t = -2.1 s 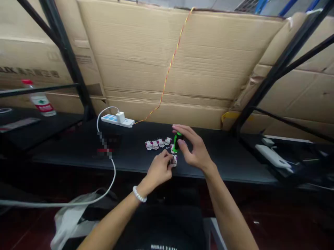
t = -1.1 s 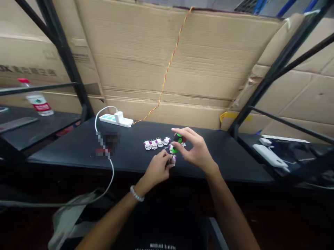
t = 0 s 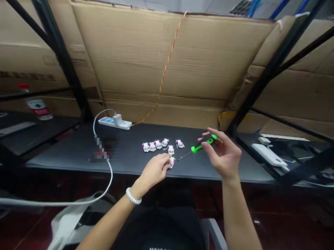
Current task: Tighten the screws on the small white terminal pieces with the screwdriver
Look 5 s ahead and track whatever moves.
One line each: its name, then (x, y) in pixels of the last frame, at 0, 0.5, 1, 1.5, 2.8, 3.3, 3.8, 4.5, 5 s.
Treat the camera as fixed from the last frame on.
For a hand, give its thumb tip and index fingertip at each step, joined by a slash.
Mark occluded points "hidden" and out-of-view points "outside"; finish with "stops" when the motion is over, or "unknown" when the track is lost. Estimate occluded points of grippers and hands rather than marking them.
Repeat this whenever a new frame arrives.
green and black screwdriver: (200, 146) (220, 148) (228, 148) (229, 148) (226, 148) (226, 148) (212, 150) (199, 151) (192, 152)
left hand: (168, 164)/(171, 167) (176, 158)/(178, 161) (175, 156)/(182, 159) (183, 174)/(182, 176) (168, 162)/(171, 165) (170, 161)/(171, 165) (170, 164)/(173, 167) (171, 164)/(174, 165) (171, 165)/(174, 161)
right hand: (202, 144)/(206, 130) (225, 143)/(236, 132) (234, 143)/(244, 133) (235, 143)/(244, 133) (229, 143)/(240, 132) (229, 143)/(239, 133) (214, 146)/(221, 133) (199, 147)/(202, 136) (192, 149)/(195, 136)

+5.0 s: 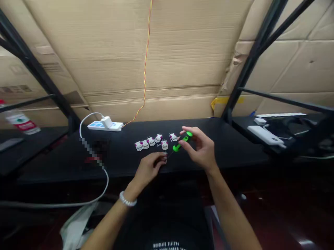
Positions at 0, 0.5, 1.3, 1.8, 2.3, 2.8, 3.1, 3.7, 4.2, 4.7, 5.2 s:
green and black screwdriver: (180, 145) (177, 144) (177, 144) (175, 145) (174, 143) (169, 143) (168, 142) (167, 143) (167, 142) (167, 144) (164, 143)
right hand: (180, 142)/(181, 129) (181, 142)/(182, 123) (178, 142)/(179, 124) (175, 144)/(175, 128) (173, 140)/(173, 123) (163, 141)/(162, 125) (168, 139)/(164, 121) (163, 140)/(162, 128) (166, 140)/(163, 125) (167, 138)/(163, 126) (166, 138)/(159, 125)

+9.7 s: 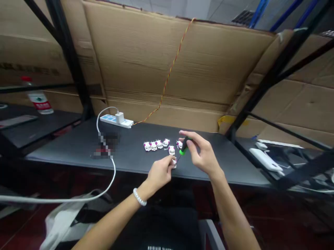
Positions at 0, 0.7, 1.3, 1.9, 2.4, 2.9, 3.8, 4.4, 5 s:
green and black screwdriver: (183, 149) (181, 149) (183, 149) (185, 149) (185, 148) (198, 156) (211, 154) (216, 155) (216, 155)
small white terminal piece: (174, 163) (174, 163) (174, 163) (174, 163) (174, 163) (145, 159) (141, 145) stops
small white terminal piece: (172, 150) (172, 150) (172, 150) (172, 150) (172, 150) (172, 150) (172, 150) (169, 160) (165, 161)
left hand: (170, 166)/(177, 162) (170, 166)/(176, 162) (170, 166)/(176, 162) (170, 166)/(176, 162) (170, 166)/(177, 163) (141, 160)/(147, 159) (164, 155)/(169, 151) (170, 169)/(175, 162) (164, 147)/(165, 150)
right hand: (187, 141)/(179, 133) (183, 145)/(176, 134) (185, 145)/(179, 133) (188, 145)/(184, 133) (179, 143)/(185, 141) (198, 146)/(202, 144) (213, 144)/(215, 142) (217, 144)/(219, 142) (216, 145)/(219, 143)

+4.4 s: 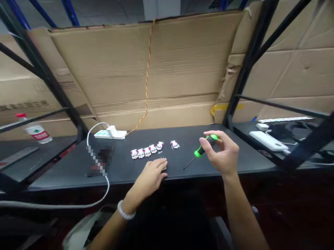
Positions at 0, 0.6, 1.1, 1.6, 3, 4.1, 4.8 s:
green and black screwdriver: (201, 150) (201, 150) (202, 151) (202, 151) (178, 163) (178, 169) (173, 169)
left hand: (165, 173)/(170, 164) (158, 151)/(161, 153) (159, 151)/(162, 153) (159, 151)/(163, 153) (162, 155)/(161, 155) (158, 159)/(158, 164) (155, 160)/(158, 161)
right hand: (200, 139)/(203, 136) (199, 140)/(202, 137) (199, 140)/(202, 136) (198, 140)/(202, 137) (165, 158)/(163, 160) (161, 166)/(160, 166) (160, 164)/(157, 165)

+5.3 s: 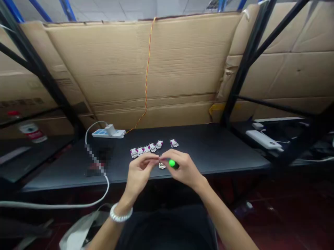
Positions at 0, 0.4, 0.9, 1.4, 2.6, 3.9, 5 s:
green and black screwdriver: (174, 165) (172, 164) (178, 158) (180, 156) (168, 147) (162, 146) (160, 145)
left hand: (160, 159)/(159, 159) (160, 161)/(160, 163) (160, 162)/(162, 166) (161, 165)/(163, 167) stops
right hand: (163, 162)/(158, 161) (164, 164)/(161, 164) (170, 158)/(168, 160) (171, 156)/(169, 154) (167, 141)/(169, 133) (164, 142)/(163, 126) (159, 142)/(159, 130)

